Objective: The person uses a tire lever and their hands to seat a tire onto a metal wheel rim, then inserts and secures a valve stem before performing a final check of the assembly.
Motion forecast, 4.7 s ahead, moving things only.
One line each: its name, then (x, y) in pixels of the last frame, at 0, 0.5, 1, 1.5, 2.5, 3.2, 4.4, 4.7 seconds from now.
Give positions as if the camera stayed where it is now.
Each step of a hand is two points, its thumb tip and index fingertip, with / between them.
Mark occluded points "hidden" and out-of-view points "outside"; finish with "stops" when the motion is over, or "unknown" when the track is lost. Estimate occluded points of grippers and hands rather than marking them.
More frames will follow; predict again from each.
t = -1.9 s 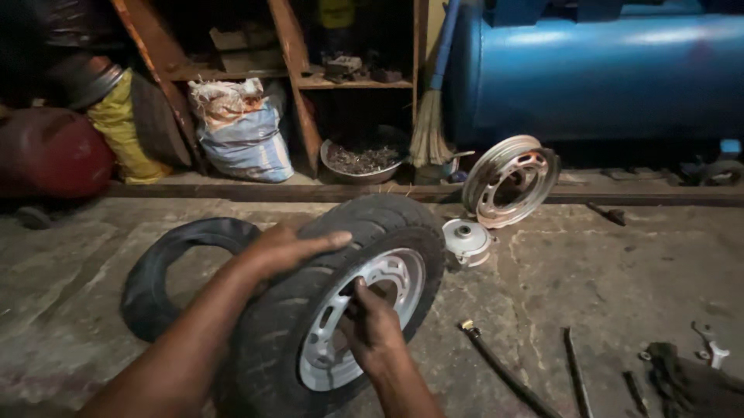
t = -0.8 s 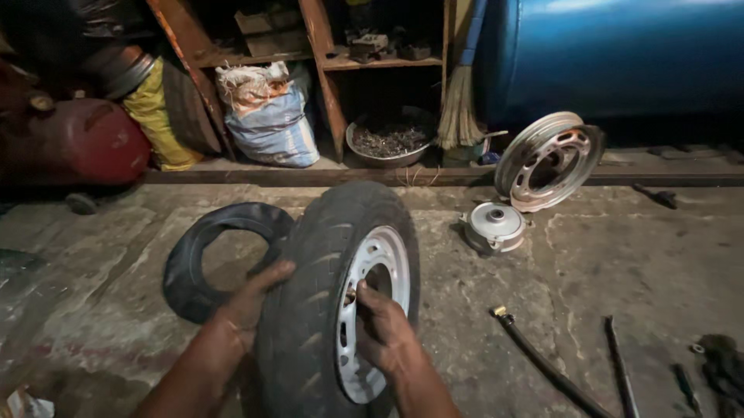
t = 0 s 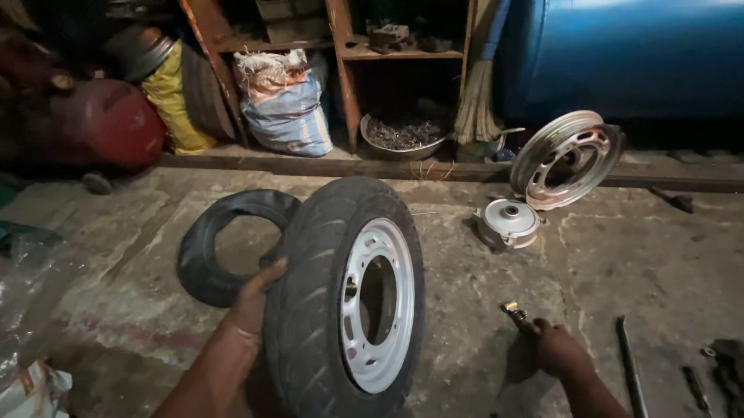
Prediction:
black tire on silver rim: (345, 300) (348, 306) (340, 308) (339, 308) (339, 306) (351, 289) (376, 296) (369, 297)
black air hose with brass chuck: (525, 323) (423, 302) (360, 295) (356, 296) (355, 304) (419, 368) hidden hidden
left hand: (282, 259)/(308, 257) (284, 256)/(313, 253) (272, 268)/(304, 263) (275, 268)/(308, 263) (270, 266)/(302, 265) (335, 257)/(298, 217) (358, 272)/(331, 208) (354, 274)/(323, 214)
right hand: (527, 340)/(536, 324) (426, 304)/(418, 304) (355, 293)/(369, 295) (355, 295)/(372, 295) (359, 308)/(349, 289) (393, 305)/(399, 300) (362, 282)/(368, 262) (355, 286)/(363, 268)

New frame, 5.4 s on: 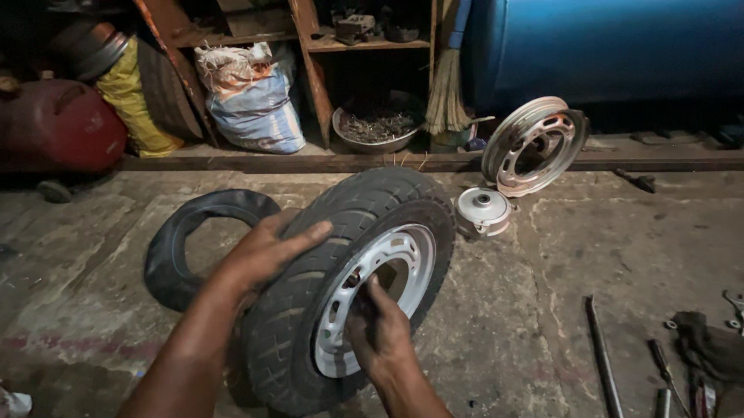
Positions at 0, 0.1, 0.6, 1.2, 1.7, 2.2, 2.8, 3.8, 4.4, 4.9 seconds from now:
black tire on silver rim: (351, 290) (352, 288) (340, 289) (340, 288) (329, 297) (341, 298) (348, 297) stops
black air hose with brass chuck: hidden hidden hidden hidden (416, 360) (379, 281) (379, 282) (366, 287) (367, 283) (366, 278)
left hand: (328, 227)/(296, 214) (328, 228)/(294, 215) (295, 240)/(312, 256) (284, 240)/(311, 242) (267, 247)/(298, 249) (286, 237)/(313, 235) (298, 240)/(325, 245) (284, 246)/(313, 245) (286, 246)/(316, 246) (291, 244)/(320, 246)
right hand: (372, 276)/(349, 269) (372, 273)/(348, 266) (360, 277)/(343, 274) (357, 259)/(336, 264) (400, 327)/(406, 333) (379, 285)/(383, 272) (380, 287)/(385, 263) (363, 299)/(364, 279) (362, 290)/(371, 264) (367, 286)/(375, 267)

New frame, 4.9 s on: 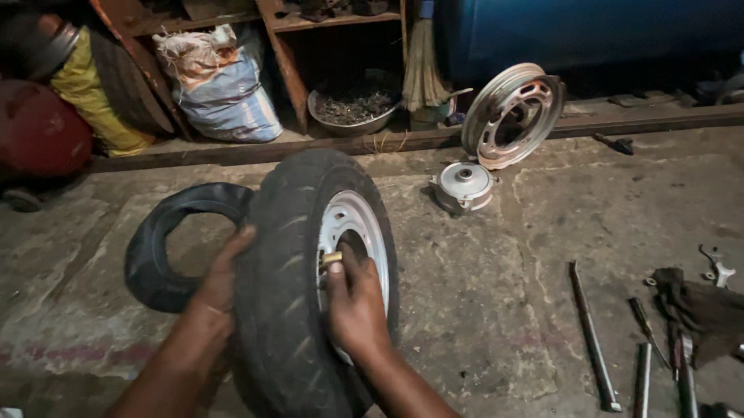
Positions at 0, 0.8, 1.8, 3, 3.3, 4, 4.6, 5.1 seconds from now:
black tire on silver rim: (316, 279) (312, 278) (341, 269) (337, 257) (342, 262) (340, 273) (343, 271) (343, 266)
black air hose with brass chuck: (334, 259) (333, 260) (365, 381) (344, 370) (346, 377) (342, 366) (344, 376) (345, 375)
left hand: (251, 228)/(285, 230) (253, 229)/(289, 236) (355, 255)/(291, 168) (332, 267)/(272, 168) (338, 251)/(287, 202) (343, 255)/(287, 196) stops
right hand: (334, 266)/(343, 248) (333, 261)/(333, 253) (373, 231)/(353, 232) (364, 223)/(345, 226) (369, 228)/(349, 229) stops

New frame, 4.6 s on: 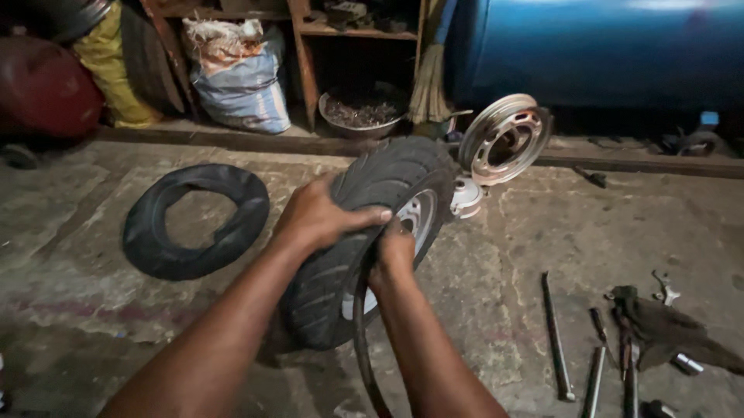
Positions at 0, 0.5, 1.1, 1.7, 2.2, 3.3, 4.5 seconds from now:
black tire on silver rim: (372, 242) (372, 238) (372, 238) (372, 240) (372, 239) (460, 257) (484, 302)
black air hose with brass chuck: (360, 331) (361, 331) (359, 330) (360, 335) (360, 333) (461, 377) hidden
left hand: (386, 221)/(337, 177) (388, 220)/(334, 175) (391, 218)/(335, 182) (389, 203)/(324, 194) (387, 204)/(328, 202) (468, 332)/(437, 254) outside/(490, 323)
right hand: (394, 210)/(374, 208) (395, 210)/(375, 209) (397, 210)/(376, 213) (398, 213)/(376, 214) (398, 212)/(378, 213) (482, 232)/(463, 226) (534, 294)/(518, 284)

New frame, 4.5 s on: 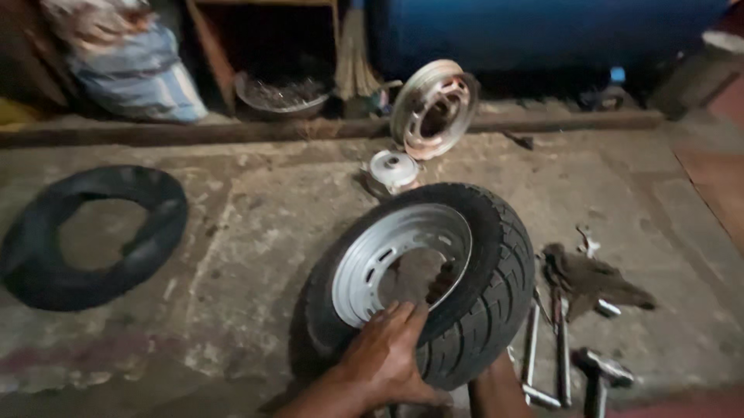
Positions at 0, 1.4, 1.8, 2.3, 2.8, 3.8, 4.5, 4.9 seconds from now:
black tire on silver rim: (421, 282) (286, 243) (261, 242) (270, 244) (273, 250) (268, 225) (272, 217) (271, 218)
black air hose with brass chuck: hidden (292, 332) (265, 339) (280, 370) (275, 373) (277, 325) (273, 314) (272, 316)
left hand: (445, 402)/(424, 303) (272, 218)/(224, 167) (231, 227)/(190, 179) (253, 233)/(204, 165) (264, 205)/(220, 167) (214, 204)/(205, 183) (213, 196)/(211, 181) (216, 195)/(210, 177)
right hand: (470, 268)/(455, 260) (291, 211)/(303, 223) (258, 215)/(269, 230) (277, 220)/(281, 231) (291, 225)/(274, 233) (262, 214)/(275, 218) (264, 210)/(276, 213) (264, 208)/(275, 212)

